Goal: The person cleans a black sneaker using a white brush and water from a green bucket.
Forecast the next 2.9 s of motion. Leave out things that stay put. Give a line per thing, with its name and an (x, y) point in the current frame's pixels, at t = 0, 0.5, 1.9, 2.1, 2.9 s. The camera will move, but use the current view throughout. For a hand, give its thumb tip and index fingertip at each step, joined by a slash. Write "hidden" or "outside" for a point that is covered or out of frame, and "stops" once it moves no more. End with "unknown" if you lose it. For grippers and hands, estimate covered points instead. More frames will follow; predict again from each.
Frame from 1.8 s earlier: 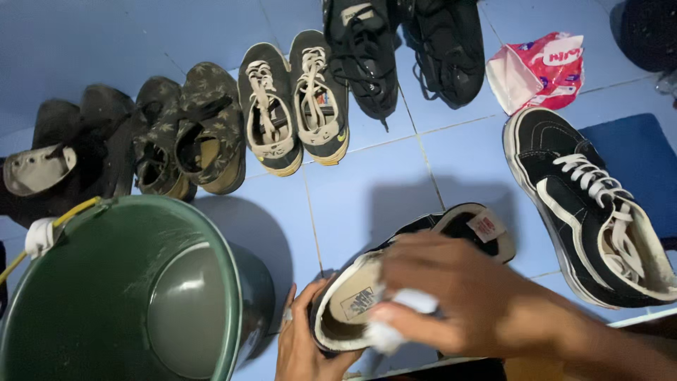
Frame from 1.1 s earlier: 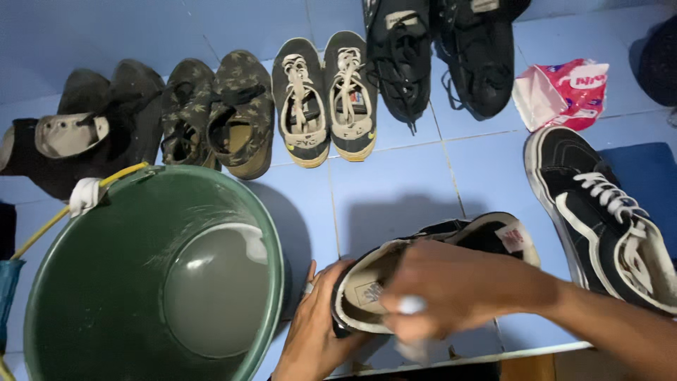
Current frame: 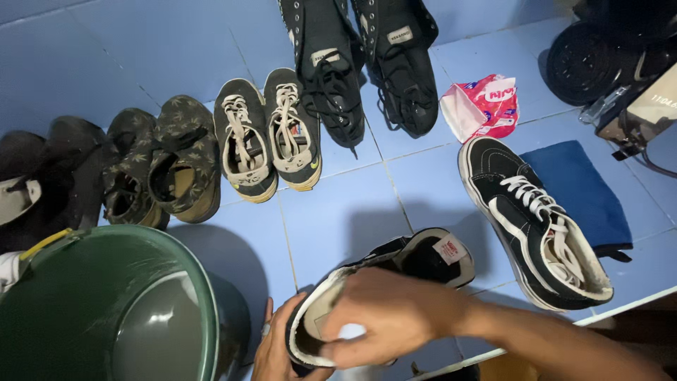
black sneaker without laces: (376, 284) (370, 300) (388, 309) (387, 311) (378, 297)
white scrub brush: (351, 341) (379, 253) (482, 259) (433, 265) (480, 258)
left hand: (333, 355)/(302, 299) (342, 355)/(306, 302) (302, 341)/(308, 312) (302, 331)/(309, 307) (396, 341)/(367, 338)
right hand: (327, 358)/(365, 345) (370, 289)/(375, 271) (439, 310)/(480, 267) (400, 324)/(438, 282) (457, 292)/(486, 281)

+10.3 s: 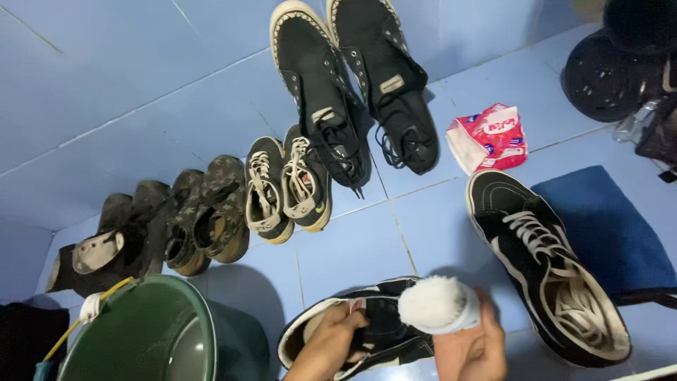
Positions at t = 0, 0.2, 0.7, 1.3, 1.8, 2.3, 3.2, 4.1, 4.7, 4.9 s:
black sneaker without laces: (365, 326) (366, 333) (368, 341) (370, 325) (365, 324) (364, 323) (360, 328) (355, 331) (358, 335) (355, 336)
white scrub brush: (439, 305) (438, 306) (427, 304) (351, 336) (331, 333) (342, 338) (392, 280) (388, 286) (450, 371) outside
left hand: (366, 318)/(368, 316) (351, 344)/(361, 330) (353, 314)/(353, 321) (326, 316)/(358, 337) (321, 315)/(376, 319) (317, 317)/(372, 321) (316, 309)/(350, 313) (317, 309)/(369, 304) (317, 310)/(364, 301) (314, 306)/(360, 299)
right hand: (489, 316)/(474, 294) (490, 314)/(475, 292) (474, 306)/(450, 295) (352, 349)/(365, 338) (321, 349)/(333, 347) (360, 350)/(361, 341) (399, 320)/(379, 323) (374, 328)/(377, 335) outside outside

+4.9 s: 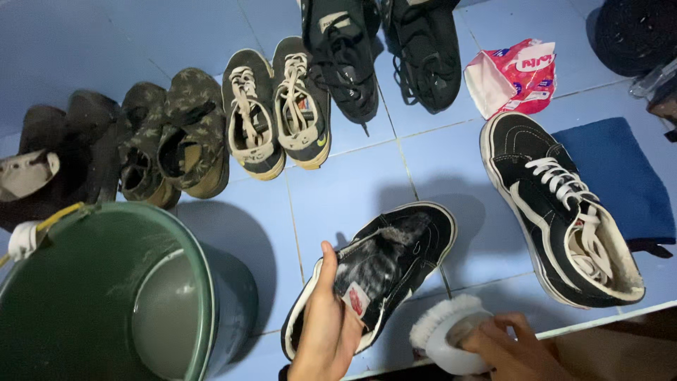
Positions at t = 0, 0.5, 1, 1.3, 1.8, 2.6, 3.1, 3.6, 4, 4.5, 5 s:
white scrub brush: (453, 333) (499, 279) (424, 239) (392, 243) (387, 234) (395, 271) (403, 258) (385, 286) (396, 235) (396, 243) (411, 210)
left hand: (328, 248)/(375, 243) (331, 251)/(377, 246) (336, 253)/(372, 247) (330, 254)/(370, 249) (326, 251)/(365, 259) (328, 246)/(382, 250) (350, 247)/(388, 243) (350, 254)/(377, 244) (340, 252)/(380, 252) (336, 246)/(381, 240) (334, 244)/(366, 240)
right hand: (459, 379)/(459, 357) (506, 323)/(488, 313) (415, 260)/(423, 237) (371, 284)/(383, 264) (363, 270)/(386, 241) (377, 281)/(390, 275) (379, 282)/(390, 275) (372, 288)/(387, 287) (379, 285)/(390, 257) (381, 276)/(385, 259) (375, 254)/(375, 244)

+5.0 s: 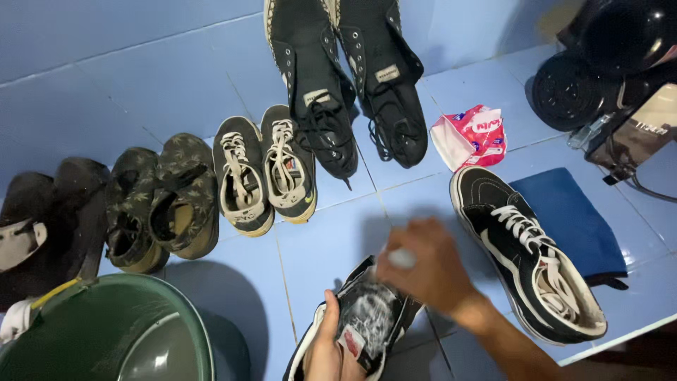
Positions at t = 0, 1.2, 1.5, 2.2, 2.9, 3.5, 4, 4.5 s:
black sneaker without laces: (362, 328) (363, 320) (363, 321) (364, 325) (366, 327) (361, 316) stops
white scrub brush: (398, 260) (404, 274) (402, 321) (386, 311) (353, 336) (371, 316) (357, 327) (355, 337)
left hand: (328, 296)/(357, 289) (326, 290)/(363, 291) (325, 291)/(349, 291) (328, 293)/(353, 300) (299, 295)/(363, 269) (297, 295)/(364, 273) (298, 296)/(360, 277) (307, 296)/(366, 284)
right hand: (368, 305)/(367, 294) (393, 275)/(400, 270) (388, 323)/(403, 311) (362, 347)/(373, 320) (346, 283)/(361, 288) (356, 322)/(366, 315) (362, 352)/(344, 346) (361, 370)/(344, 369)

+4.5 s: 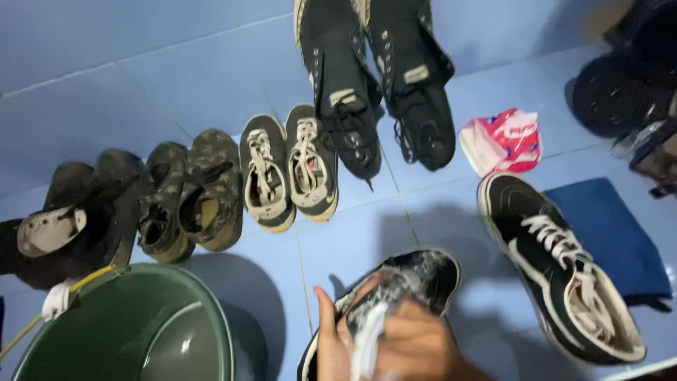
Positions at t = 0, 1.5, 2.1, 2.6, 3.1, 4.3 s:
white scrub brush: (370, 339) (399, 313) (395, 324) (401, 319) (405, 297) (408, 270)
left hand: (322, 294)/(381, 284) (323, 294)/(380, 274) (374, 315)/(378, 278) (373, 307)/(379, 281) (371, 306)/(381, 279) (359, 289)/(377, 269)
right hand: (375, 373)/(358, 370) (390, 327)/(398, 322) (385, 349)/(398, 332) (386, 346)/(391, 338) (390, 317)/(399, 301) (386, 275)/(405, 274)

